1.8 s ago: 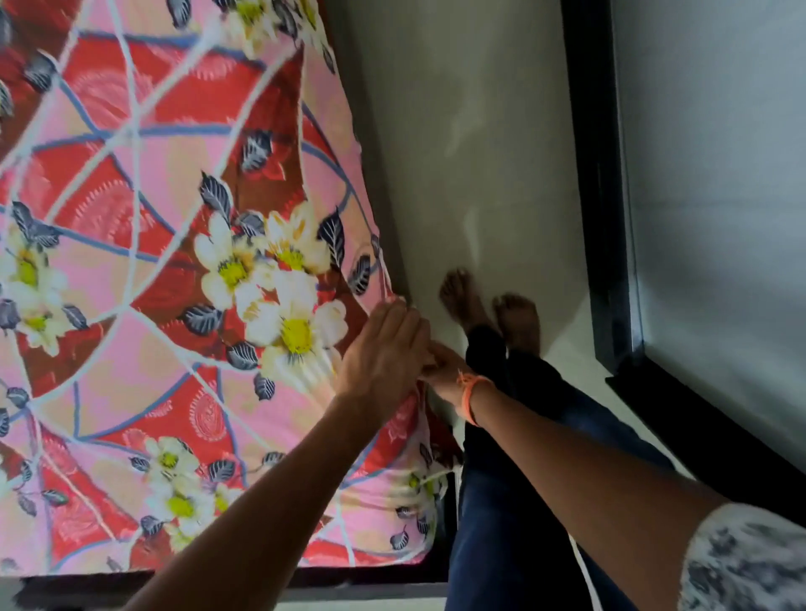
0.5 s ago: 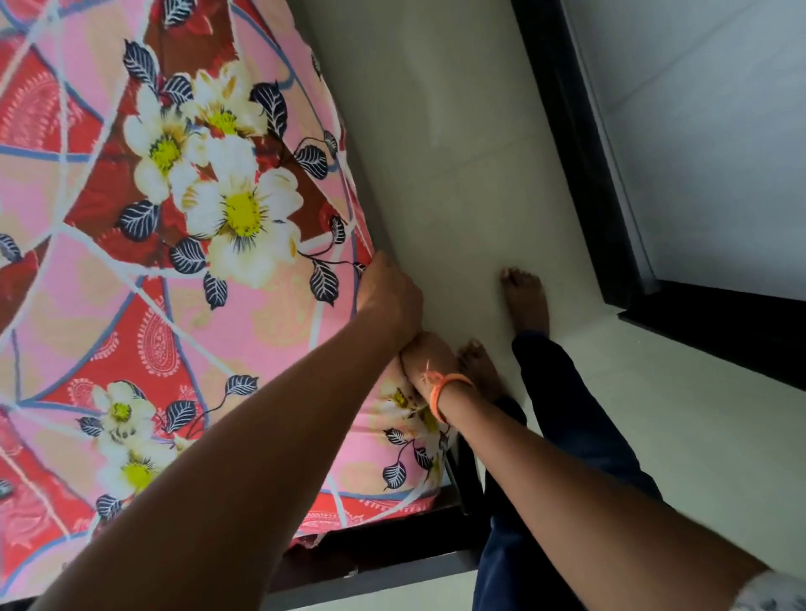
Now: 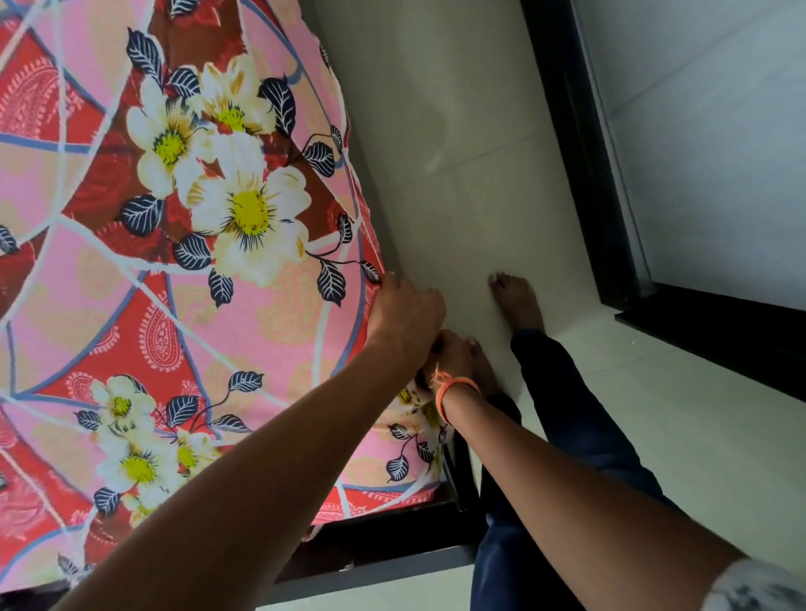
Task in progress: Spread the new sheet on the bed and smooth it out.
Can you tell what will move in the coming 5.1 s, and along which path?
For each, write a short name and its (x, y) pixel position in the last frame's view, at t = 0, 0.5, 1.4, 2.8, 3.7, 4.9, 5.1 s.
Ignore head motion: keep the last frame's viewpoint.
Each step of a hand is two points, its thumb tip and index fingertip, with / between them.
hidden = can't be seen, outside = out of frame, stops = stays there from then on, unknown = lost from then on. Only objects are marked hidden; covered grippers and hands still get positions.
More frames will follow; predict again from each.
pink and red floral bedsheet: (186, 280) (196, 320) (223, 388) (88, 477) (254, 375) (183, 452) (182, 456)

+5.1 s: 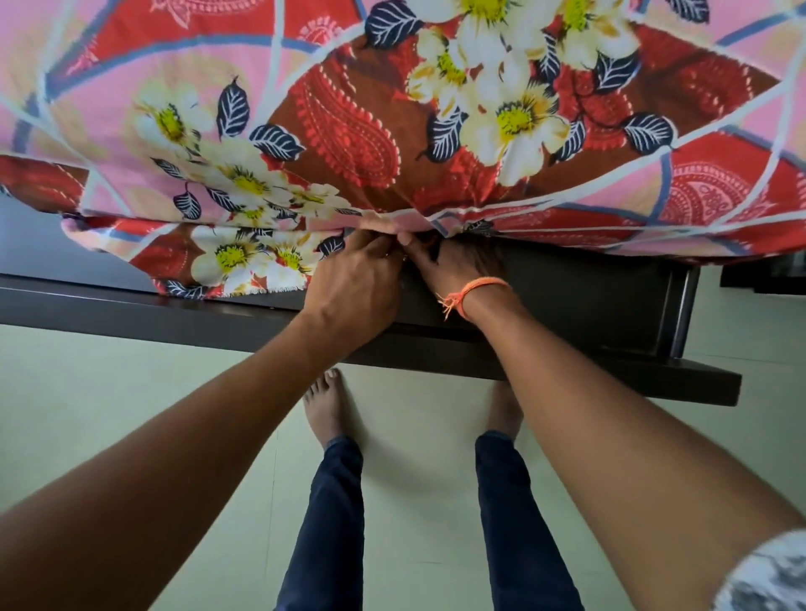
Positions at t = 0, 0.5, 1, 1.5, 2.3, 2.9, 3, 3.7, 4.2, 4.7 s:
pink and red floral bedsheet: (390, 126) (358, 122) (307, 109) (252, 104) (216, 87) (163, 61) (136, 43) (82, 19) outside outside
left hand: (395, 285)/(395, 241) (378, 278)/(383, 227) (319, 267)/(302, 209) (253, 281)/(232, 221) (145, 247)/(129, 208) (91, 233)/(96, 187) (37, 227)/(44, 183) outside outside (5, 212)/(23, 184)
right hand: (400, 239)/(432, 232) (344, 268)/(390, 220) (305, 266)/(346, 228) (230, 229)/(312, 213) (148, 232)/(229, 208) (39, 219)/(126, 184) (18, 196)/(118, 177) (1, 179)/(85, 192) (29, 243)/(61, 189) (20, 223)/(59, 201)

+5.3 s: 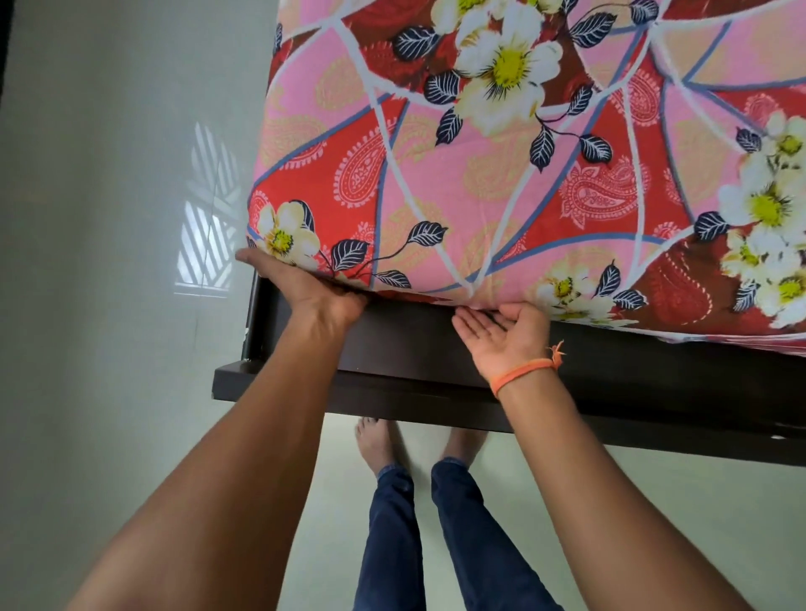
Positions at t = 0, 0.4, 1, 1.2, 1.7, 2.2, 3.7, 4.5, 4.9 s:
pink and red floral bedsheet: (542, 157) (557, 157) (531, 154) (527, 170) (537, 192) (543, 192) outside stops
left hand: (248, 253)/(326, 224) (556, 303)/(544, 266) (628, 373)/(640, 347) (642, 387)/(657, 343) (646, 380)/(650, 331) (677, 378)/(658, 347) outside (560, 427)/(564, 408) unknown
right hand: (500, 312)/(486, 301) (602, 285)/(645, 265) (661, 362)/(670, 339) (654, 376)/(666, 345) (657, 357)/(658, 336) (704, 369)/(730, 342) outside (714, 447)/(708, 417) outside

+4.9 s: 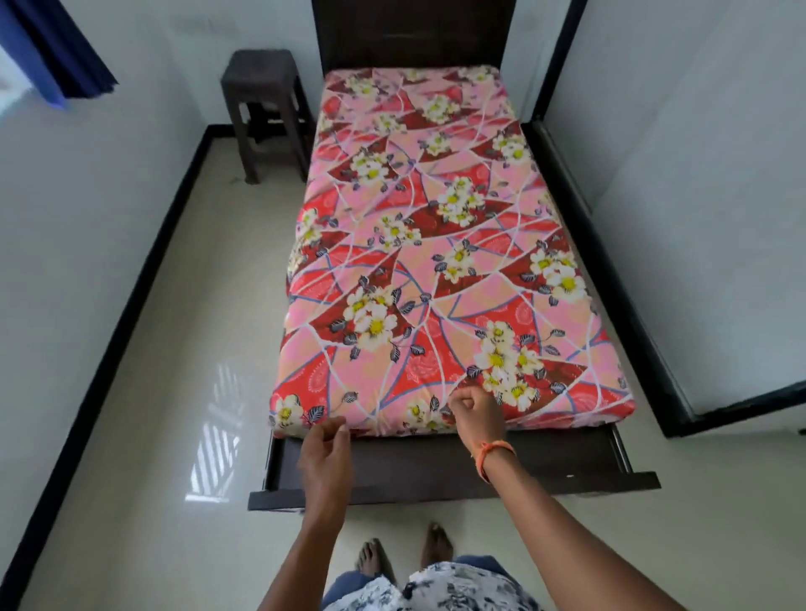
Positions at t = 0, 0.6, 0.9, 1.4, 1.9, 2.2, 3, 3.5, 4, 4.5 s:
pink and red floral bedsheet: (428, 239) (428, 239) (428, 239) (428, 239) (428, 239) (428, 239) (435, 299) (438, 301) (438, 302) (433, 289)
left hand: (342, 429)/(346, 422) (211, 409)/(218, 407) (143, 366)/(153, 364) (170, 290)/(180, 288) (238, 292)/(255, 287) (256, 324)/(273, 322) (264, 364)/(273, 371) (268, 364)/(275, 367) (267, 343)/(279, 349) (256, 349)/(283, 349)
right hand: (453, 400)/(451, 400) (343, 366)/(334, 373) (253, 328)/(246, 331) (252, 282)/(242, 289) (275, 314)/(276, 324) (272, 346)/(275, 349) (258, 374)/(263, 372) (269, 381)/(274, 389) (267, 365)/(275, 369) (264, 351)/(277, 359)

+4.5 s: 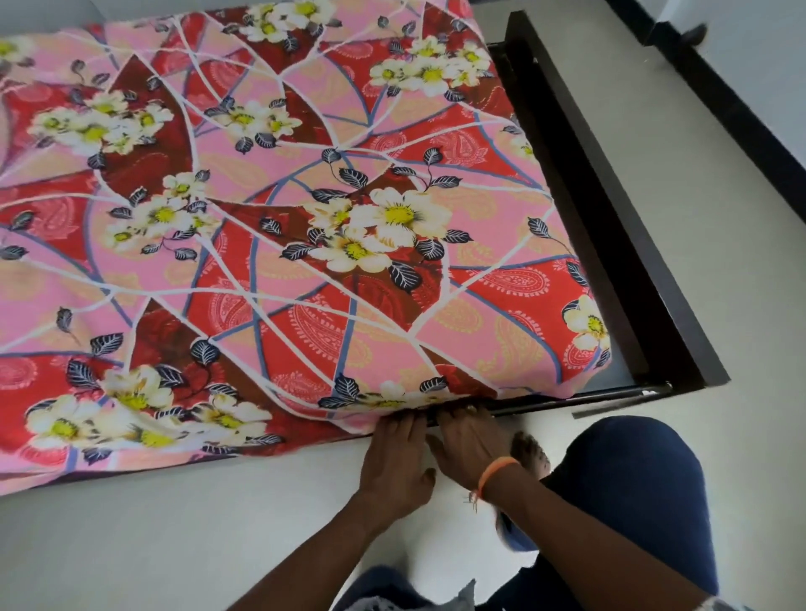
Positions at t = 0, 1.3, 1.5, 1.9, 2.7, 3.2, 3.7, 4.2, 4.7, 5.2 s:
pink and red floral bedsheet: (264, 239) (222, 233) (213, 236) (227, 239) (188, 252) (186, 247) (172, 249) (163, 239) (156, 239) (134, 243)
left hand: (433, 486)/(423, 428) (320, 475)/(339, 453) (262, 493)/(269, 453) (272, 487)/(273, 445) (186, 502)/(184, 458) (188, 514)/(189, 458) (145, 518)/(136, 472) (136, 519)/(101, 463) (76, 515)/(97, 482) (25, 551)/(15, 511)
right hand: (435, 466)/(443, 436) (388, 488)/(391, 458) (336, 502)/(330, 486) (293, 492)/(287, 456) (225, 509)/(208, 465) (184, 508)/(193, 447) (166, 503)/(187, 443) (114, 532)/(99, 481) (125, 530)/(132, 486) (47, 545)/(37, 522)

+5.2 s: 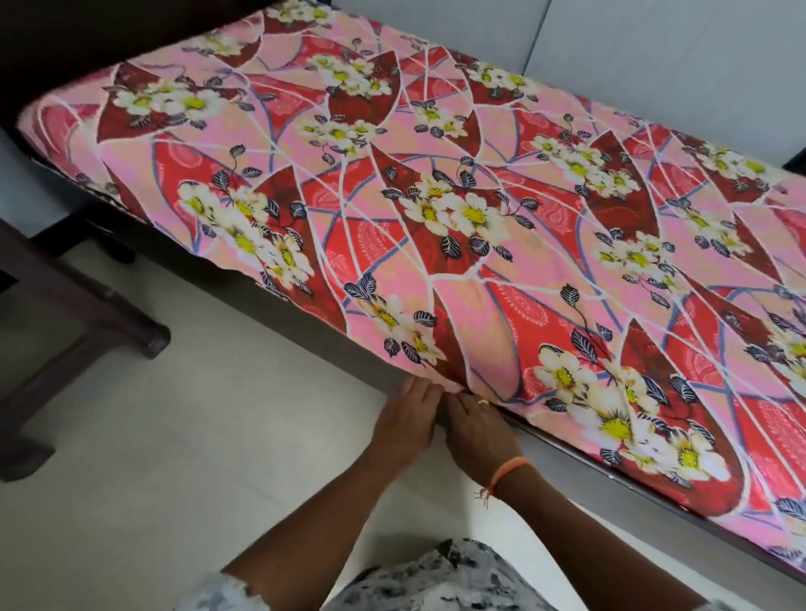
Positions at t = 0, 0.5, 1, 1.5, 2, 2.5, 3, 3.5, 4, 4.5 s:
pink and red floral bedsheet: (491, 239) (480, 229) (484, 222) (470, 220) (447, 213) (435, 207) (409, 200) (379, 198) (361, 195) (372, 191)
left hand: (428, 429)/(439, 396) (434, 411)/(434, 383) (413, 407)/(431, 379) (373, 385)/(389, 349) (375, 368)/(387, 339) (351, 354)/(354, 326) (327, 345)/(338, 316) (311, 319)/(317, 296) (297, 313)/(294, 288) (269, 308)/(280, 278)
right hand: (456, 439)/(450, 415) (439, 396)/(435, 378) (435, 397)/(436, 367) (418, 384)/(424, 379) (391, 392)/(392, 371) (352, 342)/(351, 334) (341, 357)/(347, 323) (306, 323)/(306, 306) (314, 337)/(305, 304) (309, 338)/(315, 320)

